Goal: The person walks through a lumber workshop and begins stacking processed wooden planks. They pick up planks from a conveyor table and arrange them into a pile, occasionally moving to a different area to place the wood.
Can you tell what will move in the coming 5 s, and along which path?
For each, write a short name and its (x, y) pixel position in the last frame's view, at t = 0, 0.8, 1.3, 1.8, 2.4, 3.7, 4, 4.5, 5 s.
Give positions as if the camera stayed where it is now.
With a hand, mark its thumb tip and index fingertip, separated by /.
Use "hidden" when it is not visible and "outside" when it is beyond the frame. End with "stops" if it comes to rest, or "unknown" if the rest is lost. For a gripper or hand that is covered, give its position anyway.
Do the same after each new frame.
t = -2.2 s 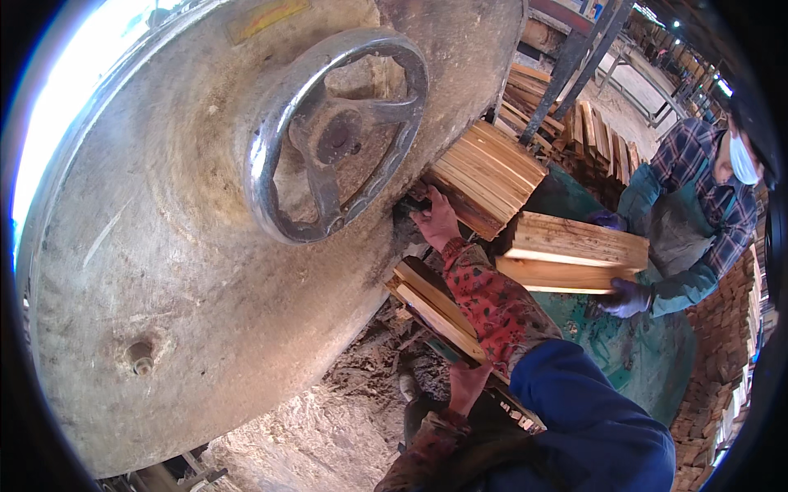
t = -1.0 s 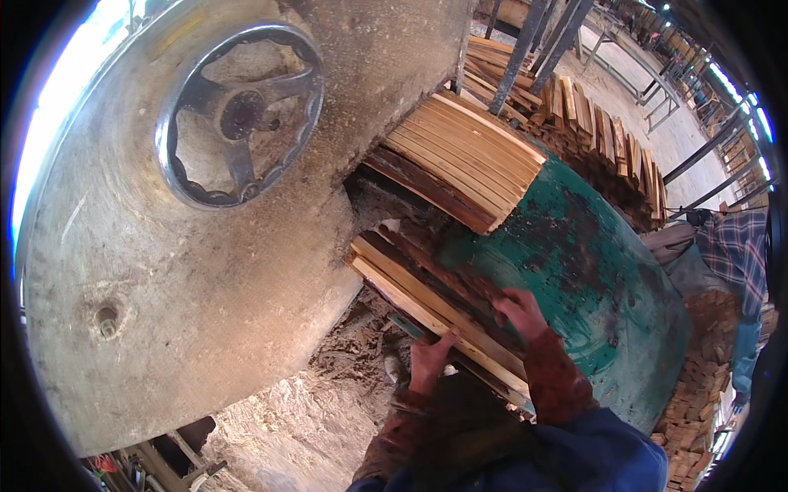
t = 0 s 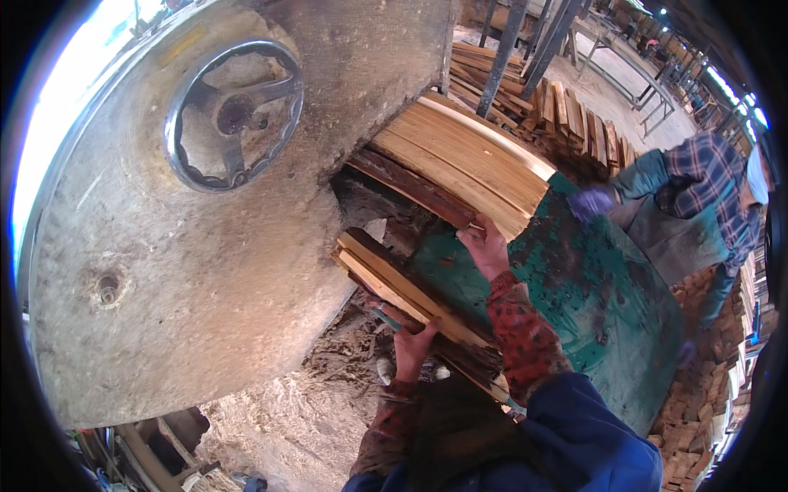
long bark-edged slab: (412, 188) (410, 223) (442, 287) (442, 288) (440, 284) (445, 299) (423, 284) (410, 269) (403, 265)
thin tapered wooden plank: hidden hidden hidden hidden hidden (387, 179) (387, 179) (382, 177) (365, 193)
left hand: (437, 321)/(419, 310) (434, 321)/(425, 322) (433, 321)/(414, 313) (435, 318)/(424, 315) (432, 321)/(424, 316) (439, 332)/(432, 329) (441, 334)/(437, 332) (447, 337)/(442, 334) (448, 337)/(444, 334)
right hand: (459, 235)/(474, 221) (460, 275)/(460, 260) (529, 358)/(528, 339) (500, 367)/(498, 343) (498, 364)/(500, 337) (468, 357)/(462, 330) (453, 320)/(453, 292) (395, 201)/(412, 179) (366, 206)/(367, 174)

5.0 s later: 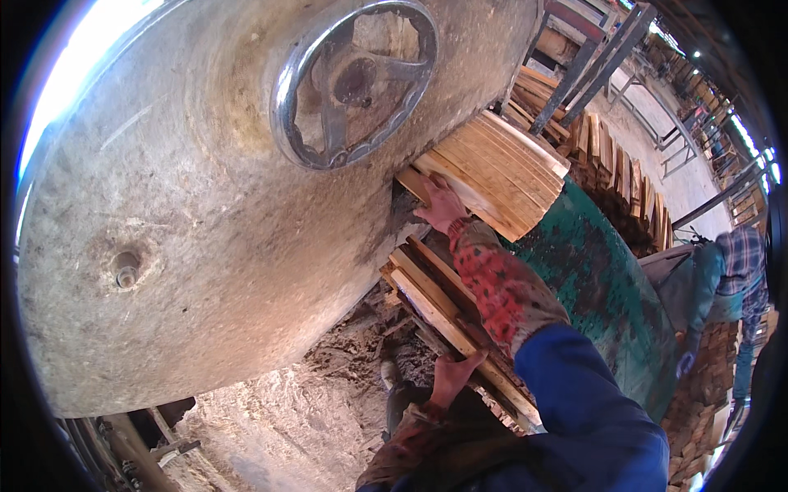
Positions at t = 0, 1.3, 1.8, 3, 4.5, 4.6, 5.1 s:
bundle of wooden offcut planks: (453, 326) (461, 335) (461, 325) (460, 324) (460, 325) (457, 327) (469, 344)
thin tapered wooden plank: (431, 197) (484, 320) (487, 320) (484, 325) (481, 319) (479, 324) (490, 342)
left hand: (482, 351)/(477, 347) (469, 345)/(459, 348) (461, 343)/(451, 340) (457, 340)/(445, 337) (466, 341)/(451, 336) stops
right hand: (417, 208)/(422, 176) (506, 361)/(509, 331) (477, 363)/(484, 328) (468, 364)/(479, 328) (478, 364)/(486, 332) (478, 370)/(484, 340) (553, 369)/(566, 341)

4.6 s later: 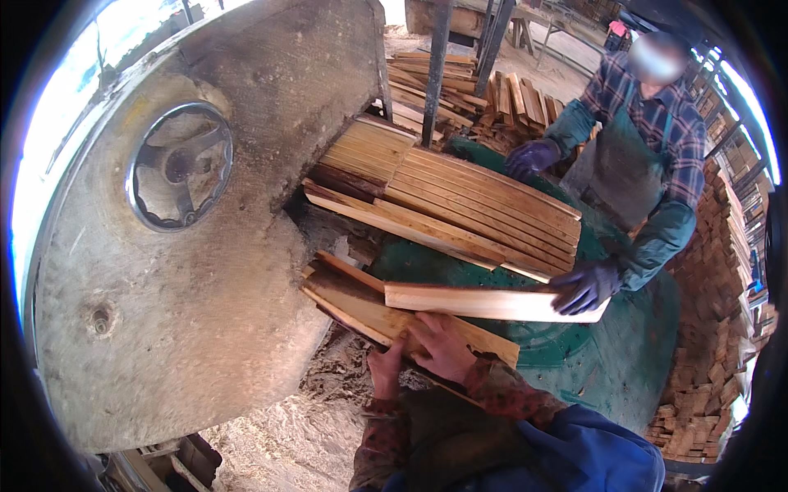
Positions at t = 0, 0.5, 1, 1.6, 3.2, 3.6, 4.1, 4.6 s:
bundle of wooden offcut planks: (388, 322) (409, 336) (404, 333) (396, 324) (404, 319) stops
thin tapered wooden plank: (376, 314) (403, 331) (398, 328) (384, 321) stops
thick pale plank with bark edge: (495, 303) (495, 303) (439, 317) (377, 301) (398, 286) (395, 282) (388, 280) (396, 289)
smooth reddish wooden slab: hidden hidden (339, 218) (339, 218) (339, 218) (362, 221) (353, 225) (295, 268)
right hand: (416, 359)/(409, 328) (497, 340)/(498, 307) (505, 342)/(506, 315) (426, 319)/(430, 298) (464, 273)/(488, 246) (476, 279)/(495, 255) (453, 267)/(458, 253) (493, 300)/(499, 286)

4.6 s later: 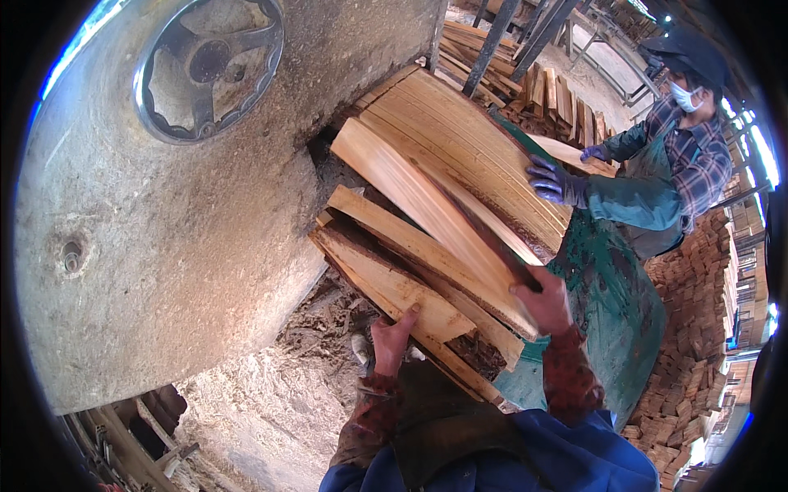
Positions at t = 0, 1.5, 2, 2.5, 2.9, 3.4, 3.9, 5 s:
thick pale plank with bark edge: (425, 256) (431, 255) (413, 244) (398, 227) (400, 224) (429, 252) (447, 263) (435, 252)
smooth reddish wooden slab: (433, 212) (413, 287) (401, 286) (365, 266) (378, 265) (402, 286) (421, 293) (415, 286)
wide dark bark slab: hidden (367, 141) (367, 141) (378, 152) (380, 156) (401, 177) (447, 278) (434, 268)
right hand: (514, 286)/(521, 273) (468, 307)/(483, 281) (441, 262)/(451, 238) (411, 191)/(422, 176) (408, 193)/(420, 182) (465, 238)/(474, 238) (512, 361)/(518, 355) (482, 313)/(493, 285)

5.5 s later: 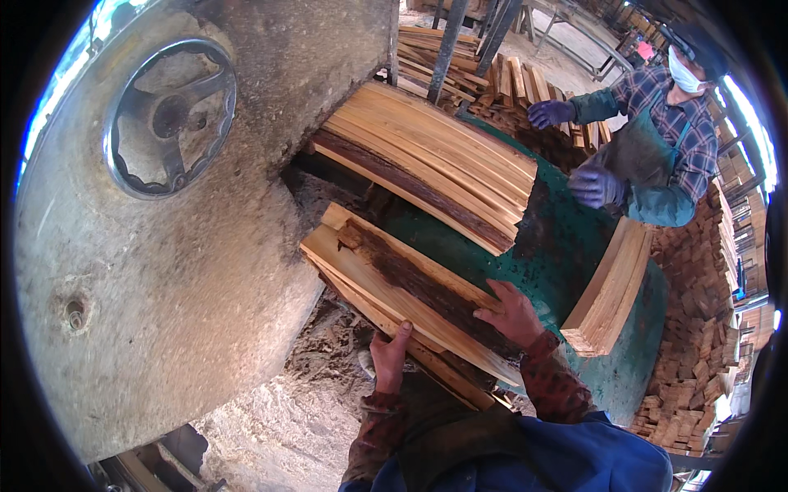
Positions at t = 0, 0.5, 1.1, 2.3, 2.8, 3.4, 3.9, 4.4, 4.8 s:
bundle of wooden offcut planks: (412, 301) (411, 300) (398, 299) (386, 292) (389, 294) (409, 298) (412, 302) (403, 307) (414, 305)
thick pale plank with bark edge: (425, 262) (418, 260) (387, 243) (366, 224) (370, 228) (415, 257) (420, 257) (423, 268) (430, 275)
smooth reddish wooden slab: (404, 304) (401, 303) (391, 298) (375, 285) (383, 291) (407, 303) (408, 306) hidden hidden
wide dark bark slab: (421, 278) (418, 281) (387, 265) (358, 246) (363, 250) (408, 284) (423, 287) hidden hidden
narrow reddish bark strip: hidden hidden hidden (346, 157) (348, 175) (446, 224) (467, 317) hidden hidden
pale slab with reddish bark: hidden hidden hidden hidden (339, 164) (339, 164) (398, 193) (399, 287) (413, 288)
right hand: (478, 313)/(490, 281) (465, 312)/(473, 282) (419, 291)/(424, 260) (361, 185)/(379, 165) (373, 192)/(385, 187) (479, 250)/(481, 242) (457, 236)/(464, 220) (478, 338)/(478, 313) (459, 340)/(464, 306)

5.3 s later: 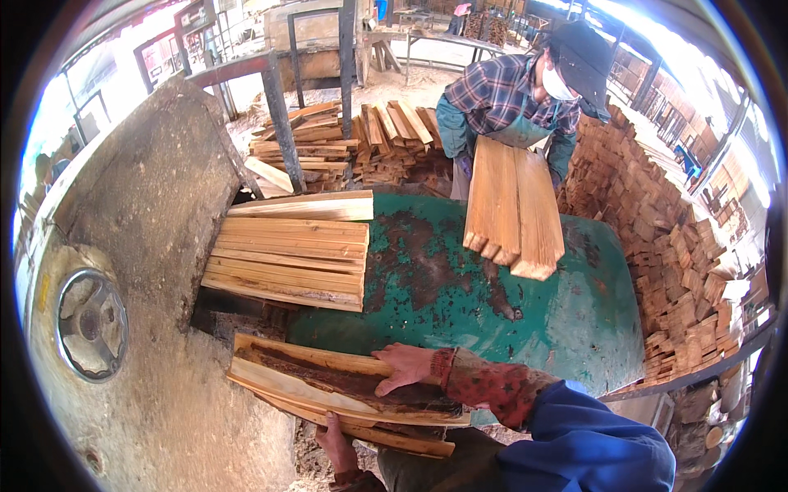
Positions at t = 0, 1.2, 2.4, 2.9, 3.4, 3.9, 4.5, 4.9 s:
bundle of wooden offcut planks: (345, 387) (342, 407) (375, 441) (476, 464) (606, 490) (642, 471) (665, 457) (675, 446)
thick pale plank with bark edge: (339, 360) (355, 384) (398, 418) (503, 443) (624, 478) (653, 469) (671, 459) (681, 445)
pale slab with reddish bark: (330, 384) (327, 403) (378, 436) (485, 472) outside (667, 467) (684, 454) (694, 441)
left hand: (328, 412)/(329, 406) (315, 427)/(337, 415) (338, 452)/(370, 442) (428, 479)/(439, 464) outside (625, 478)/(616, 477) (655, 458)/(646, 461) (673, 442)/(664, 449)
right hand: (380, 394)/(375, 352) (374, 445)/(391, 407) (386, 488)/(418, 444) outside/(507, 486) outside outside (656, 485)/(656, 483) (674, 466)/(670, 464)

